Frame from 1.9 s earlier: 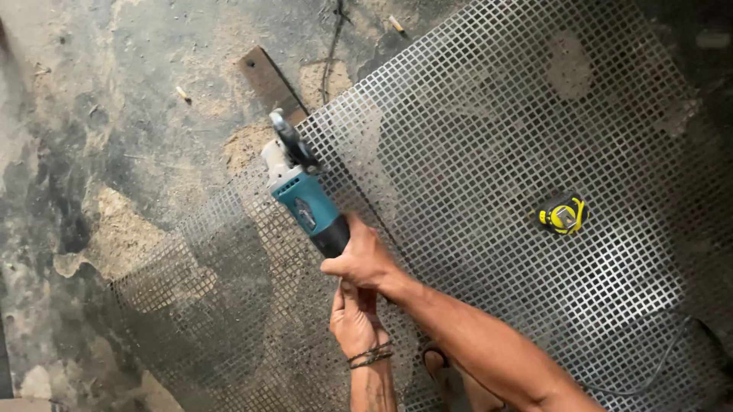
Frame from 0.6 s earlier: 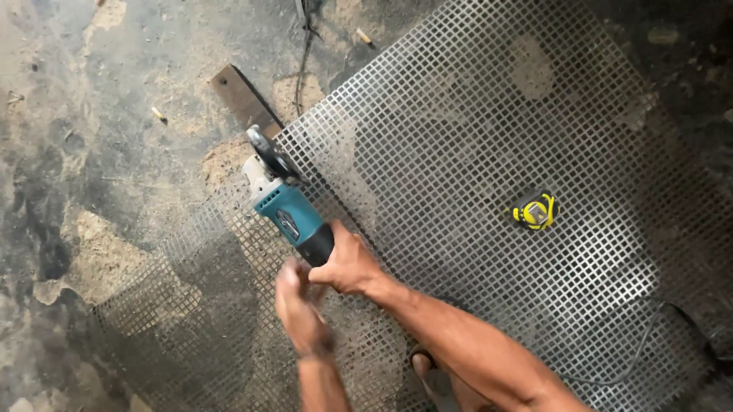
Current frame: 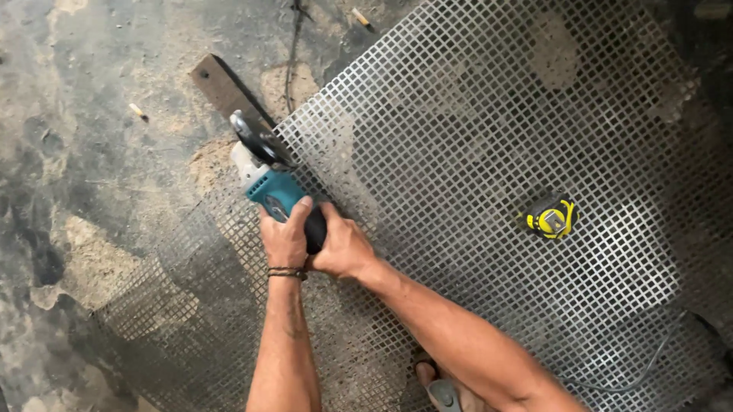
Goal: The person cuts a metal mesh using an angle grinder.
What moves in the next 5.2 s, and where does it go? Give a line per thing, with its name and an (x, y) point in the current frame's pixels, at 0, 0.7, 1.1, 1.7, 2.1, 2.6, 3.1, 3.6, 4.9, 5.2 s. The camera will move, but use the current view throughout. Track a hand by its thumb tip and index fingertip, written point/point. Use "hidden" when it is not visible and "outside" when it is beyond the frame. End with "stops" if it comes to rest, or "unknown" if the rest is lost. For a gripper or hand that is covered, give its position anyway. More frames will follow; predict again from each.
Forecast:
left hand: (309, 200)/(285, 201) (303, 196)/(275, 192) (303, 196)/(279, 192) (303, 194)/(281, 194) (303, 194)/(281, 193) (307, 191)/(272, 187) (306, 184)/(261, 189) (304, 191)/(276, 191) (304, 198)/(277, 195) (307, 200)/(283, 197)

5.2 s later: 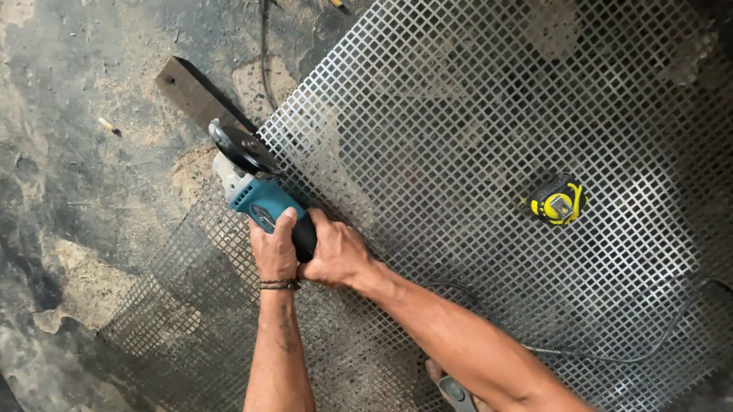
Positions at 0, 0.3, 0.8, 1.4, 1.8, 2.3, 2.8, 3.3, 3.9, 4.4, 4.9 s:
teal corded angle grinder: (258, 193) (256, 194) (256, 192) (257, 193) (258, 195) (259, 196) (260, 196) (263, 195) (264, 196) (270, 200) (272, 199)
left hand: (294, 207)/(271, 205) (293, 210)/(271, 209) (292, 207)/(271, 205) (292, 207)/(268, 203) (294, 211)/(273, 210) (294, 210)/(270, 205) (294, 212)/(268, 204) (299, 210)/(269, 204) (302, 209)/(277, 208) (304, 217)/(282, 216) (306, 215)/(286, 217)

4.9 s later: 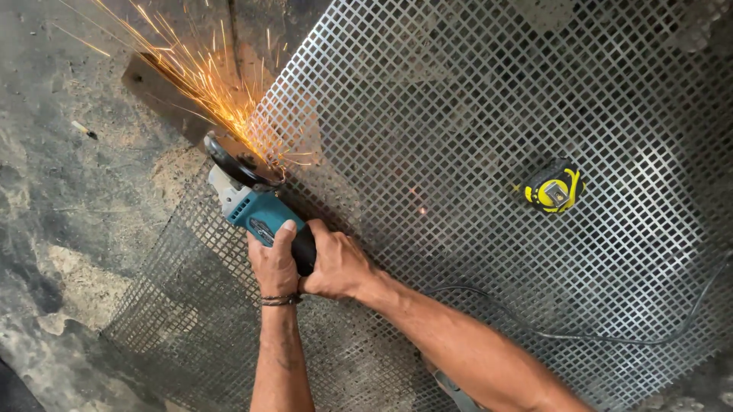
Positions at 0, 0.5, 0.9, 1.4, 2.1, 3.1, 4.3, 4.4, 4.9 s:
teal corded angle grinder: (255, 205) (257, 205) (259, 208) (263, 212) (269, 214) (274, 218) (283, 225) (284, 225) (290, 227)
left hand: (293, 218)/(273, 220) (294, 222)/(273, 222) (299, 224)/(277, 224) (299, 228)/(277, 225) (304, 228)/(280, 222) (313, 230)/(289, 225) (319, 237)/(291, 231) (317, 235)/(285, 230) (323, 241)/(300, 238)
right hand: (300, 278)/(311, 231) (301, 280)/(310, 235) (302, 281)/(311, 236) (301, 285)/(315, 237) (309, 287)/(318, 234) (314, 293)/(324, 243) (328, 293)/(328, 245) (328, 295)/(328, 245) (327, 296)/(334, 249)

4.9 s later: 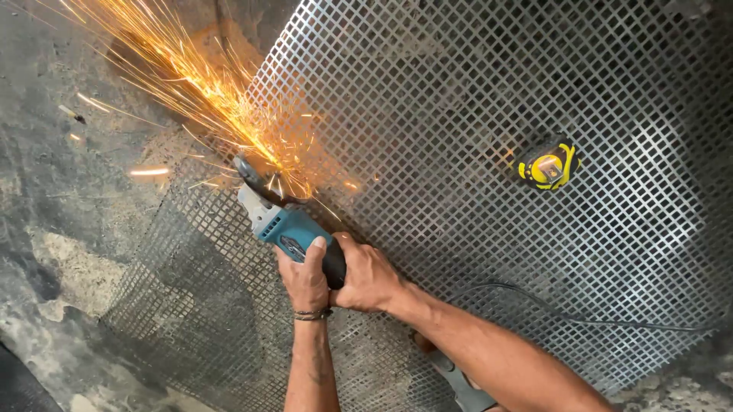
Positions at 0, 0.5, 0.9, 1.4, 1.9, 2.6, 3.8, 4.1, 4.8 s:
teal corded angle grinder: (286, 222) (287, 224) (291, 225) (294, 228) (296, 232) (301, 236) (308, 242) (310, 243) (314, 246)
left hand: (322, 237)/(297, 232) (327, 237)/(299, 230) (327, 239)/(299, 231) (335, 242)/(308, 235) (335, 242)/(312, 240) (338, 247)/(314, 244) (346, 253)/(321, 250) (349, 255)/(323, 251) (350, 258)/(325, 255)
right hand: (328, 295)/(333, 245) (332, 296)/(335, 246) (333, 297)/(337, 246) (339, 300)/(339, 249) (340, 304)/(342, 253) (343, 306)/(345, 257) (348, 312)/(353, 262) stops

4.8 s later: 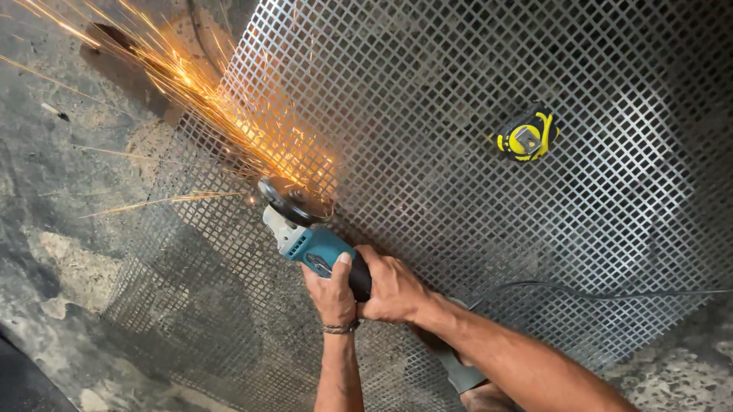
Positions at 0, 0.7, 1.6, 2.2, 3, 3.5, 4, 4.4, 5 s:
teal corded angle grinder: (313, 239) (317, 243) (322, 248) (326, 251) (327, 256) (315, 270) (281, 254) outside (342, 181)
left hand: (349, 251)/(324, 248) (354, 252)/(327, 249) (358, 260)/(326, 253) (360, 260)/(322, 253) (362, 263)/(328, 255) (350, 290)/(324, 270) (331, 271)/(311, 252) outside/(164, 359) (405, 188)/(358, 169)
right hand: (351, 310)/(355, 258) (353, 314)/(359, 261) (365, 317)/(363, 268) (365, 320)/(364, 269) (367, 322)/(364, 274) (363, 331)/(361, 280) (365, 313)/(356, 270) outside/(266, 348) (429, 275)/(408, 187)

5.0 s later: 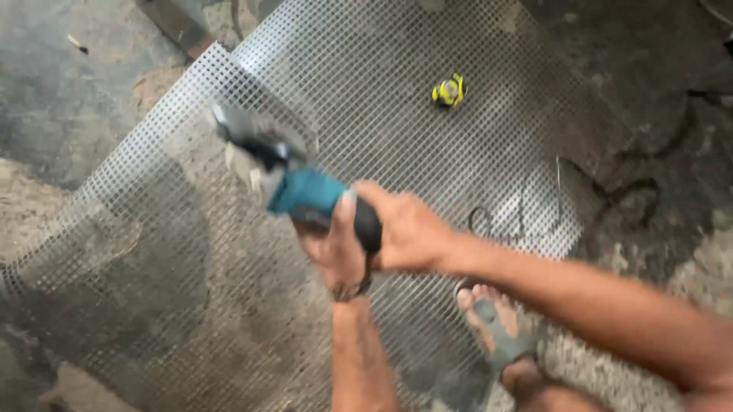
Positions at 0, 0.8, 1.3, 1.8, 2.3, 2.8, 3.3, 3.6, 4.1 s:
teal corded angle grinder: (298, 187) (268, 224) (263, 224) (264, 223) (264, 222) (264, 223) (265, 225) (267, 227) (269, 229)
left hand: (348, 191)/(311, 184) (302, 231)/(275, 234) (299, 233)/(274, 234) (299, 234)/(273, 236) (298, 235)/(273, 237) (298, 237)/(271, 238) (298, 241)/(272, 241) (301, 243)/(273, 242) (305, 245)/(276, 244)
right hand: (365, 269)/(351, 198) (309, 286)/(311, 248) (303, 286)/(306, 247) (302, 285)/(306, 248) (304, 285)/(308, 249) (308, 283)/(309, 247) (307, 286)/(311, 248) stops

